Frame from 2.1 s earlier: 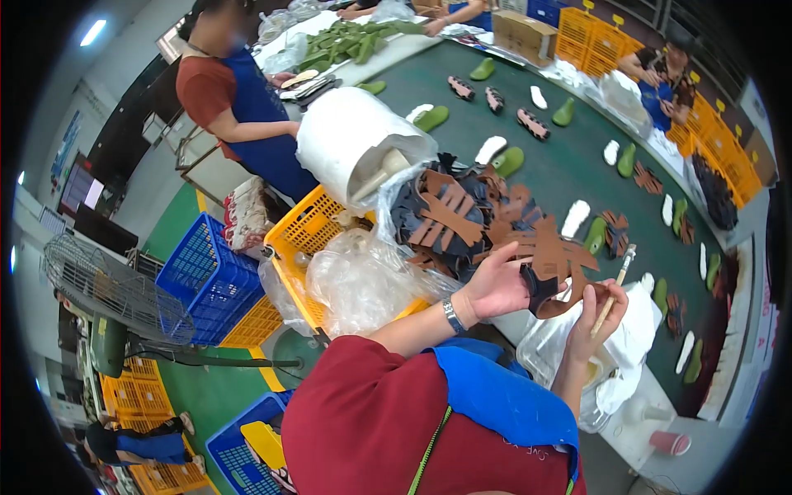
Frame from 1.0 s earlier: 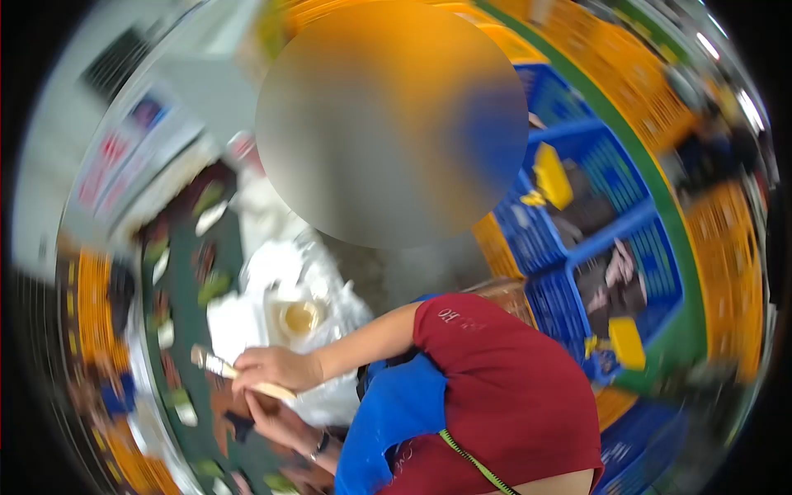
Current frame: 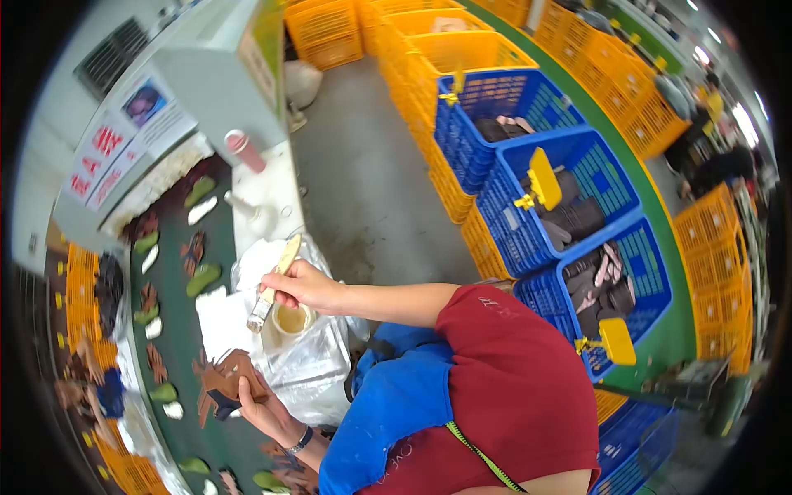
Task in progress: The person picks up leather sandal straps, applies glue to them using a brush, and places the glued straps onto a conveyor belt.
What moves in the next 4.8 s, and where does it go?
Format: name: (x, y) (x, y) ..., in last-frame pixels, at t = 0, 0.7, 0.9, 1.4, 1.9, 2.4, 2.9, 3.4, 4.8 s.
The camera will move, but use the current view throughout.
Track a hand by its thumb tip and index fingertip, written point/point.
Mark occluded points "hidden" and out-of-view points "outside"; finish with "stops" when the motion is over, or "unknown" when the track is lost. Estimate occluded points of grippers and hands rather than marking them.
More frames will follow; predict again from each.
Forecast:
wooden-handled glue brush: (275, 282) (239, 343) (235, 336) (236, 334) (238, 347) (200, 346) (186, 411) (189, 408) (235, 371)
brown and navy leather sandal strap: (230, 381) (254, 398) (255, 400) (259, 405) (248, 434) (266, 428) (290, 434) (289, 437) (234, 413)
left hand: (239, 380)/(234, 369) (247, 401)/(233, 396) (248, 400)/(235, 395) (253, 403)/(243, 399) (238, 480)/(220, 491) (223, 487)/(217, 479) (224, 454)/(223, 444) (232, 450)/(228, 437) (327, 450)/(312, 456)
right hand: (266, 278)/(266, 294) (235, 356)/(237, 356) (230, 349)/(233, 349) (232, 344)/(234, 345) (231, 347)/(236, 351) (191, 343)/(194, 350) (184, 421)/(189, 422) (194, 426)/(192, 422) (228, 374)/(233, 377)

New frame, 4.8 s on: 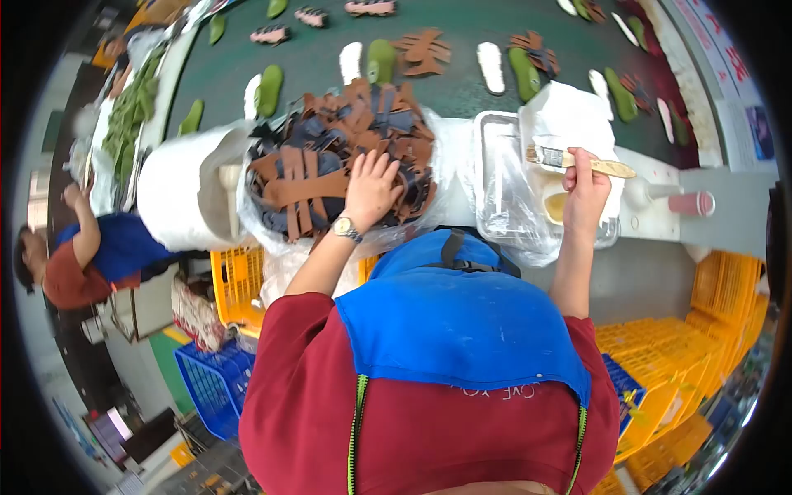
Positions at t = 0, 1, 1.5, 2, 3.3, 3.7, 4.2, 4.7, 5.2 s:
wooden-handled glue brush: (579, 162) (508, 121) (549, 162) (613, 219) (620, 220) (602, 203) (610, 202) (618, 183) (574, 164)
brown and navy leather sandal strap: (303, 188) (406, 142) (439, 186) (411, 158) (451, 213) (448, 224) (448, 226) (441, 216) (439, 233)
left hand: (400, 186)/(396, 161) (294, 141)/(309, 129) (407, 165)/(461, 155) (448, 161)/(460, 137) (501, 226)/(516, 204) (496, 233)/(512, 215) (502, 239)/(517, 212) (487, 182)/(485, 190) (499, 211)/(498, 225)
right hand: (581, 151)/(570, 150) (511, 133)/(511, 107) (512, 164)/(537, 151) (618, 214)/(606, 206) (629, 210)/(612, 208) (596, 196)/(586, 193) (607, 195)/(592, 187) (630, 174)/(614, 175) (559, 165)/(551, 155)

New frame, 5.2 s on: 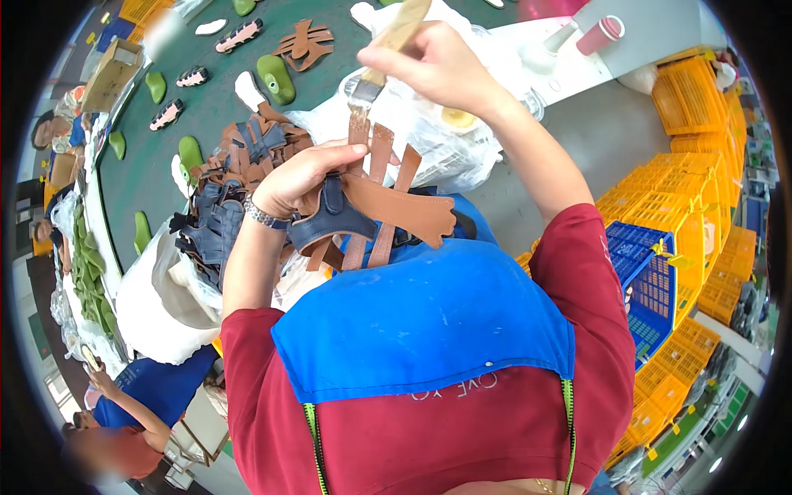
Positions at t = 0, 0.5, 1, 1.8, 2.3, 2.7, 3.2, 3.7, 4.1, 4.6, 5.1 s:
wooden-handled glue brush: (389, 49) (353, 17) (267, 87) (355, 52) (415, 64) (428, 32) (439, 56) (437, 89) (432, 103) (418, 97) (394, 113)
brown and navy leather sandal strap: (365, 204) (298, 207) (266, 194) (287, 180) (306, 157) (318, 155) (306, 147) (311, 140) (313, 140) (312, 124) (319, 129)
left hand: (363, 144)/(377, 158) (273, 169)/(285, 173) (250, 201)/(266, 172) (280, 179)/(292, 143) (295, 156)/(310, 114) (310, 153)/(322, 113) (294, 150)/(316, 127) (281, 136)/(313, 111) (285, 134)/(316, 117) (271, 118)/(299, 87) (296, 129)/(336, 108)
right hand: (366, 60)/(366, 60) (345, 14)/(336, 21) (258, 116)/(254, 85) (346, 35)/(336, 54) (402, 51)/(393, 72) (424, 11)/(410, 35) (451, 43)/(433, 44) (430, 89)/(418, 84) (424, 108)/(412, 100) (388, 105)/(392, 74) (364, 109)/(374, 91)

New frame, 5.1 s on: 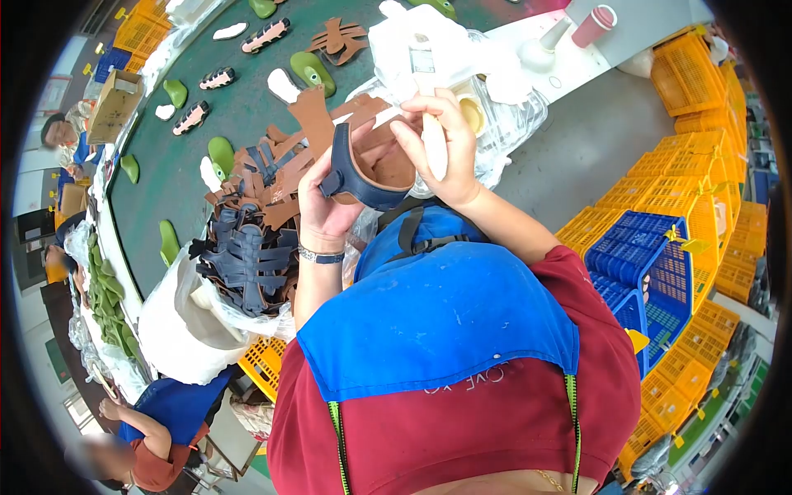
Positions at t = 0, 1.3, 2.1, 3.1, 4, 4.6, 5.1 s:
wooden-handled glue brush: (429, 130) (464, 85) (441, 121) (554, 221) (550, 191) (494, 108) (427, 100)
brown and navy leather sandal strap: (353, 148) (308, 177) (278, 201) (461, 180) (573, 157) (328, 94) (278, 106)
left hand: (328, 149)/(366, 125) (316, 184)/(303, 126) (275, 209)/(266, 157) (439, 121)/(466, 112) (498, 133)/(521, 129) (320, 125)/(331, 109) (309, 144)/(300, 116)
right hand: (398, 126)/(408, 108) (437, 81)/(424, 92) (422, 115)/(411, 118) (514, 228)/(532, 240) (517, 205)/(529, 206) (501, 91)/(475, 95) (413, 83)/(403, 94)

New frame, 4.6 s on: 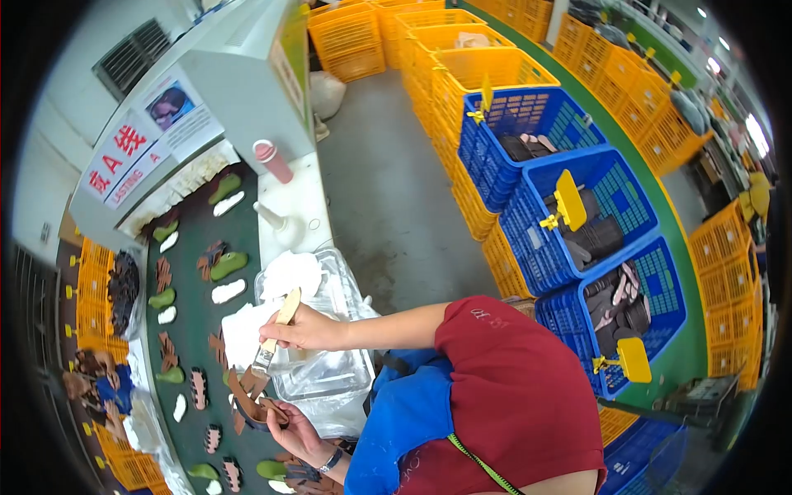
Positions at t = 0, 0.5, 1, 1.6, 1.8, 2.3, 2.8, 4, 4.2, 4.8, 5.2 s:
wooden-handled glue brush: (273, 337) (265, 364) (266, 389) (266, 369) (274, 360) (260, 339) (227, 410) (256, 281) (275, 271) (264, 294) (242, 360)
brown and navy leather sandal strap: (254, 398) (267, 399) (270, 419) (264, 404) (281, 397) (305, 406) (329, 394) (264, 423) (248, 422) (252, 394) (252, 394)
left hand: (268, 412)/(264, 401) (275, 423)/(260, 418) (278, 431)/(262, 430) (277, 450)/(260, 451) (269, 460)/(250, 462) (260, 463)/(257, 458) (254, 450)/(255, 440) outside (245, 488)/(243, 487) outside outside
right hand: (263, 332)/(266, 342) (254, 366)/(259, 372) (259, 401)/(263, 396) (259, 376)/(260, 376) (266, 365)/(268, 365) (250, 336)/(254, 341) (225, 424)/(227, 419) (250, 274)/(249, 280) (269, 259)/(269, 268) (259, 283)/(258, 293) (232, 351)/(234, 361)

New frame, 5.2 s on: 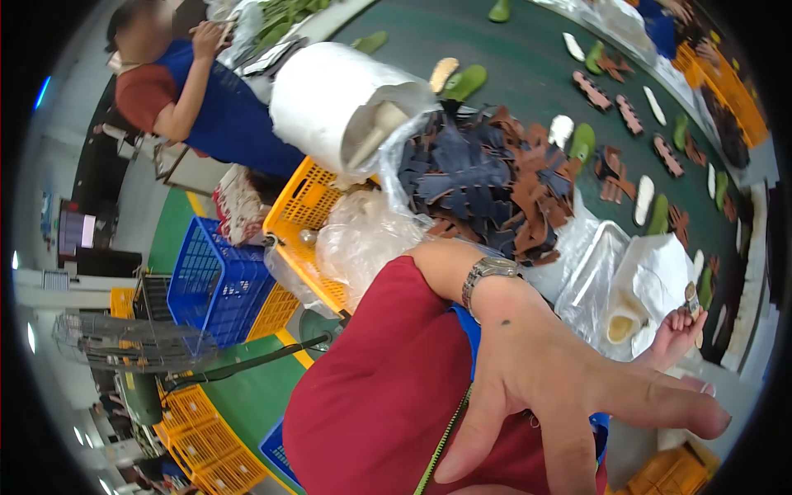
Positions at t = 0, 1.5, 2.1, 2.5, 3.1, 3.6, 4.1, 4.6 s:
wooden-handled glue brush: (694, 312) (670, 355) (690, 287) (684, 292) (663, 349) (637, 339) (635, 351) (668, 325)
brown and navy leather sandal strap: hidden (495, 74) (648, 252) (637, 258) (612, 265) (578, 305) (580, 274) (589, 310)
left hand: (446, 479)/outside (498, 45)/(491, 39) (612, 185)/(620, 202) (620, 194)/(643, 226) (609, 256)/(626, 248) (585, 300)/(587, 291) (591, 271)/(595, 259) (598, 306)/(611, 301)
right hand: (704, 316)/(699, 307) (680, 362)/(679, 351) (677, 284)/(690, 274) (671, 285)/(685, 279) (668, 347)/(667, 338) (642, 333)/(634, 338) (642, 349)/(636, 353) (672, 318)/(663, 315)

